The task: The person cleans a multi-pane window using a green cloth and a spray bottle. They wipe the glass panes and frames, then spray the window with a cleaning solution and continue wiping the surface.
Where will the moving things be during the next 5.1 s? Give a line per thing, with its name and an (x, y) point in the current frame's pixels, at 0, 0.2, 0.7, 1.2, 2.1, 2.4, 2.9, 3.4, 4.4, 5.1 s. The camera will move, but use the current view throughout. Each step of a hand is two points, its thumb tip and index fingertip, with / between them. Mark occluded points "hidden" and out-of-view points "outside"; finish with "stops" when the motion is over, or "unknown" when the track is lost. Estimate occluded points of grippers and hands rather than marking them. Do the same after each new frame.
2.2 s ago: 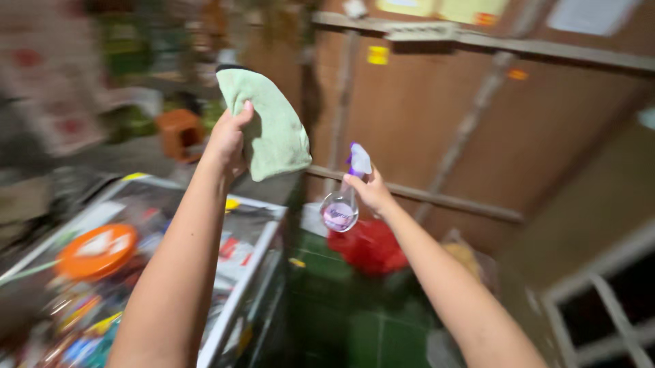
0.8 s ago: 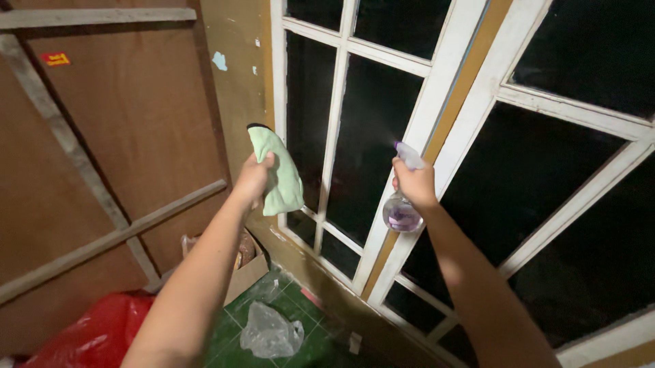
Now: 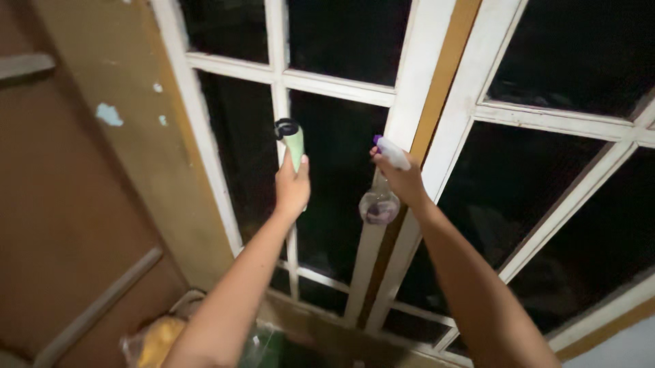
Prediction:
green cloth: (294, 148) (324, 128) (321, 169) (333, 137) (329, 190) (316, 165) (328, 183) (332, 139) (331, 197) (336, 192)
clear spray bottle with purple nozzle: (384, 184) (382, 177) (384, 170) (391, 170) (389, 171) (384, 198) (383, 204) (383, 208) stops
left hand: (303, 162)/(294, 145) (333, 142)/(327, 115) (340, 187)/(341, 161) (352, 154)/(359, 121) (348, 204)/(352, 179) (335, 172)/(327, 143) (343, 198)/(348, 171) (346, 151)/(356, 120) (343, 210)/(353, 186) (348, 207)/(363, 188)
right hand: (375, 156)/(373, 152) (376, 147)/(372, 144) (375, 145)/(372, 142) (382, 144)/(377, 143) (381, 143)/(377, 139) (374, 177)/(373, 168) (378, 185)/(379, 173) (378, 189)/(379, 177) (380, 191)/(382, 179) (381, 195)/(384, 182)

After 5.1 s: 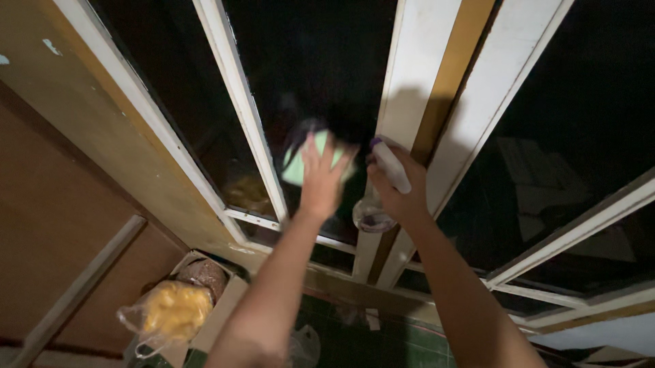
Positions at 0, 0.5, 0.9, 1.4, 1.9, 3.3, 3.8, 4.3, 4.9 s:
green cloth: (315, 155) (295, 41) (314, 149) (307, 28) (304, 150) (269, 190) (160, 196) (148, 168) (158, 118)
clear spray bottle with purple nozzle: (380, 190) (384, 189) (384, 187) (385, 190) (388, 187) (389, 199) (333, 188) (307, 196) (308, 181)
left hand: (333, 175)/(351, 150) (333, 51)/outside (336, 162)/(347, 133) (345, 36)/outside (324, 164)/(324, 130) (260, 166)/(259, 156) (164, 180)/(150, 160) (149, 153)/(140, 128) (174, 123)/(151, 91)
right hand: (373, 166)/(378, 147) (375, 166)/(377, 148) (377, 165)/(379, 146) (377, 166)/(378, 148) (380, 162)/(382, 144) (377, 167)/(368, 145) (306, 134)/(304, 115) (271, 139)/(273, 128) (292, 136)/(291, 114)

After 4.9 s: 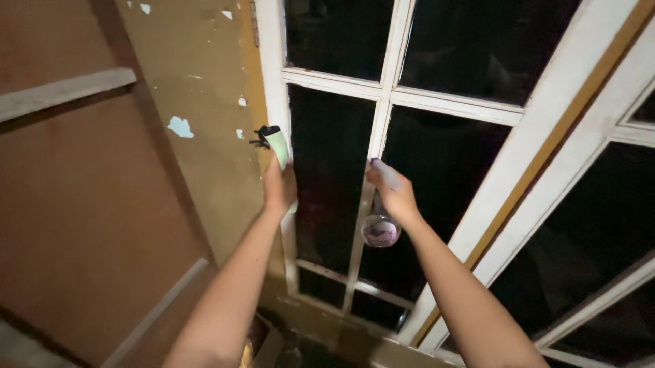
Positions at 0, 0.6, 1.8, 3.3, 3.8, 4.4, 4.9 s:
green cloth: (278, 158) (317, 151) (315, 153) (308, 185) (328, 183) (331, 137) (315, 189)
clear spray bottle with purple nozzle: (382, 206) (381, 193) (384, 194) stops
left hand: (288, 163)/(278, 141) (329, 170)/(334, 135) (332, 161)/(325, 132) (320, 177)/(291, 164) (332, 199)/(345, 167) (349, 140)/(352, 122) (327, 196)/(314, 172)
right hand: (375, 173)/(371, 161) (374, 161)/(366, 158) (376, 163)/(368, 165) (379, 165)/(371, 167) stops

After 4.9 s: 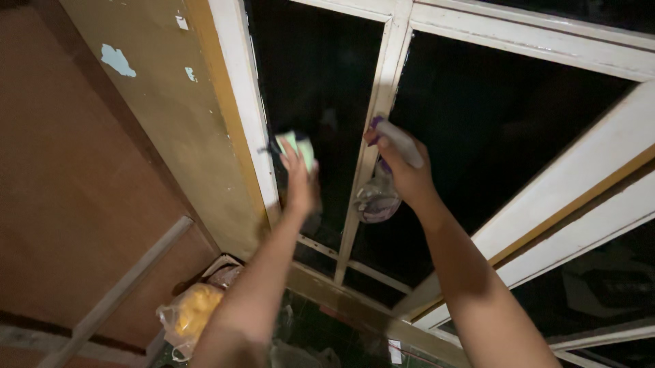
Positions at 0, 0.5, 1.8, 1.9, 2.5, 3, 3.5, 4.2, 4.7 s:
green cloth: (298, 155) (316, 155) (306, 124) (319, 125) (298, 141) (319, 185) (302, 91) (312, 143) (326, 153)
clear spray bottle with purple nozzle: (383, 175) (380, 182) (359, 223) (362, 223) (363, 226) (368, 225) (374, 220) (399, 216) (415, 232)
left hand: (313, 164)/(297, 134) (330, 159)/(347, 134) (329, 131)/(307, 100) (340, 140)/(342, 113) (323, 140)/(307, 111) (322, 209)/(341, 179) (328, 86)/(304, 51) (319, 130)/(292, 113) (332, 124)/(340, 104)
right hand: (379, 139)/(371, 137) (376, 149)/(370, 141) (354, 203)/(357, 190) (357, 200)/(363, 184) (357, 202)/(361, 187) (364, 205)/(370, 191) (372, 191)/(371, 180) (389, 177)/(384, 172) (422, 183)/(405, 166)

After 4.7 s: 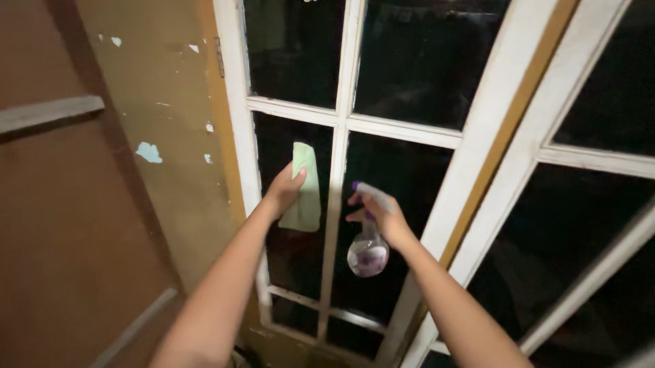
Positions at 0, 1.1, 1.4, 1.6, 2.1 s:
green cloth: (302, 190) outside outside hidden hidden
clear spray bottle with purple nozzle: (368, 233) outside hidden hidden hidden
left hand: (305, 169)/(309, 158) outside/(595, 333) outside unknown
right hand: (366, 197)/(356, 191) outside unknown

